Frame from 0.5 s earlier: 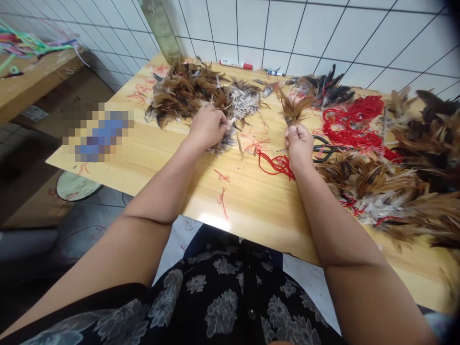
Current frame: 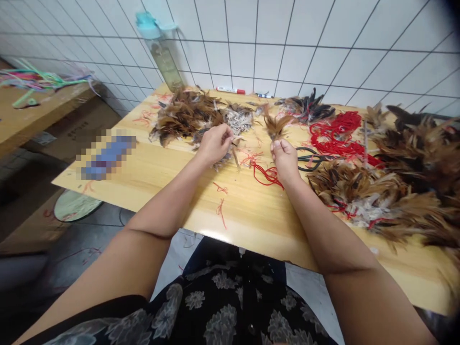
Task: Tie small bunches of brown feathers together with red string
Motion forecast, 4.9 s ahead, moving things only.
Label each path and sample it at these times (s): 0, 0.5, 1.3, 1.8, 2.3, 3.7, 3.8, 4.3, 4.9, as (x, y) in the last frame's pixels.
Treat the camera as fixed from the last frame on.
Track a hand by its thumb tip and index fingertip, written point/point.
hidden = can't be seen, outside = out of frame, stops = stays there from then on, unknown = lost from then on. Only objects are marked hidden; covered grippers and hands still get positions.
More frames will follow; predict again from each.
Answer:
small bunch of brown feathers: hidden (262, 133) (253, 136) (280, 127) (278, 128) (272, 129) (271, 129) (266, 129) (260, 132)
thin single brown feather: (236, 158) (236, 158) (236, 158) (236, 158) (236, 163) hidden hidden (240, 150) hidden
left hand: (228, 138)/(230, 141) (251, 150)/(249, 153) (250, 147)/(248, 151) (229, 137)/(225, 140) (232, 153)/(233, 157) (241, 169)/(241, 172) (246, 166)/(242, 169) (259, 144)/(257, 145) (248, 148)/(248, 151)

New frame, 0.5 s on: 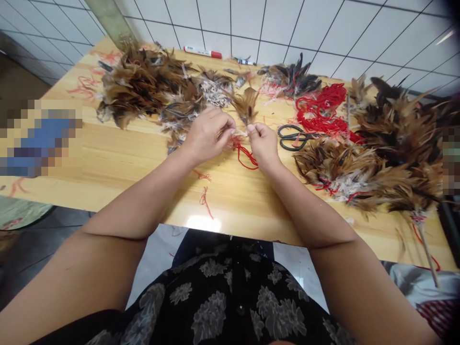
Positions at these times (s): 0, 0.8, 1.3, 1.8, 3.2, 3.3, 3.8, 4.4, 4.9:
small bunch of brown feathers: (246, 107) (236, 111) (266, 100) (263, 101) (257, 102) (257, 103) (251, 102) (244, 107) (238, 110)
thin single brown feather: (218, 139) (218, 139) (218, 139) (219, 145) hidden hidden (221, 128) hidden hidden
left hand: (234, 128)/(232, 132) (234, 125)/(231, 130) (207, 114)/(203, 117) (213, 134)/(215, 137) (225, 151)/(225, 155) (230, 147)/(226, 151) (244, 121)/(241, 123) (230, 126)/(231, 130) (233, 132)/(237, 136)
right hand: (241, 119)/(247, 136) (227, 126)/(238, 141) (261, 110)/(257, 128) (260, 115)/(254, 130) (254, 112)/(251, 132) (253, 113)/(251, 132) (247, 114)/(246, 133) (237, 117)/(240, 137) (232, 121)/(239, 139)

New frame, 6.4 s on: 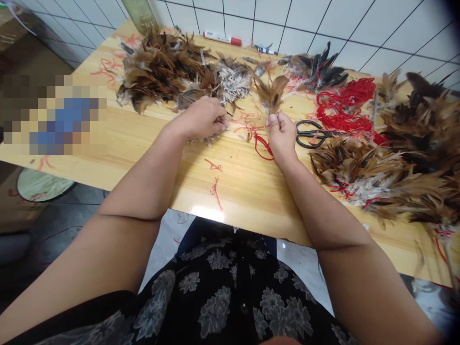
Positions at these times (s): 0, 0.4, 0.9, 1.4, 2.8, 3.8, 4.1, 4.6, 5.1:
small bunch of brown feathers: (271, 96) (265, 96) (252, 104) (252, 104) (251, 107) (236, 98) (237, 98) (238, 95) (245, 106)
left hand: (220, 126)/(220, 127) (239, 113)/(232, 114) (243, 126)/(248, 129) (242, 128)/(246, 124) (260, 124)/(250, 129) (261, 106)/(246, 119) (260, 109)/(246, 118) (258, 110)/(245, 117) (256, 125)/(248, 120)
right hand: (269, 108)/(262, 126) (261, 110)/(257, 128) (247, 115)/(250, 134) (236, 120)/(245, 137) (239, 124)/(249, 136) (240, 120)/(248, 132) (241, 118)/(245, 131) (243, 117)/(247, 131) (234, 124)/(250, 134)

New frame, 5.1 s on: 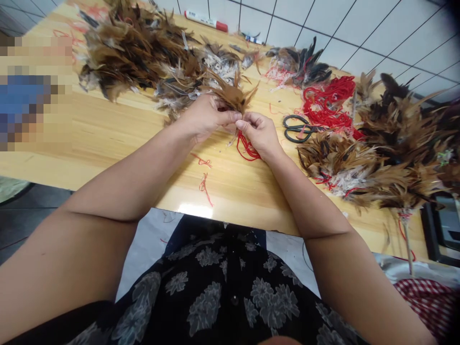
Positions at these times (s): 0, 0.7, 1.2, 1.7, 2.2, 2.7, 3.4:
small bunch of brown feathers: (234, 98) (239, 99) (233, 96) (247, 95) (280, 81) (272, 85) (255, 91)
left hand: (246, 118)/(238, 112) (251, 119)/(242, 114) (254, 117)/(236, 116) (251, 114)/(240, 109) (224, 129)/(225, 132) (225, 133)/(226, 137) (245, 119)/(237, 112)
right hand: (222, 116)/(239, 127) (226, 107)/(237, 129) (231, 116)/(233, 131) (242, 112)/(247, 127) (267, 89)/(262, 113) (264, 93)/(256, 115) (241, 99)/(246, 124)

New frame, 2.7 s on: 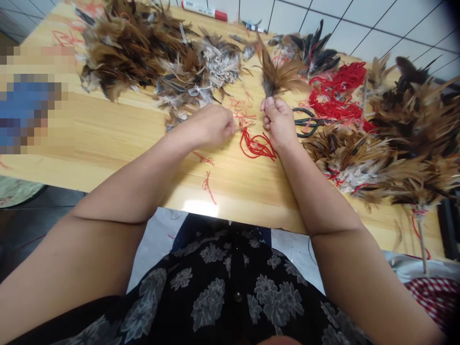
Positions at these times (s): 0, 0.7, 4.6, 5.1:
small bunch of brown feathers: (275, 77) (256, 84) (235, 83) (266, 94)
left hand: (227, 130)/(228, 133) (247, 114)/(239, 107) unknown
right hand: (267, 86)/(258, 109) (242, 93)/(249, 120) (226, 145)/(230, 126) (280, 118)/(266, 149)

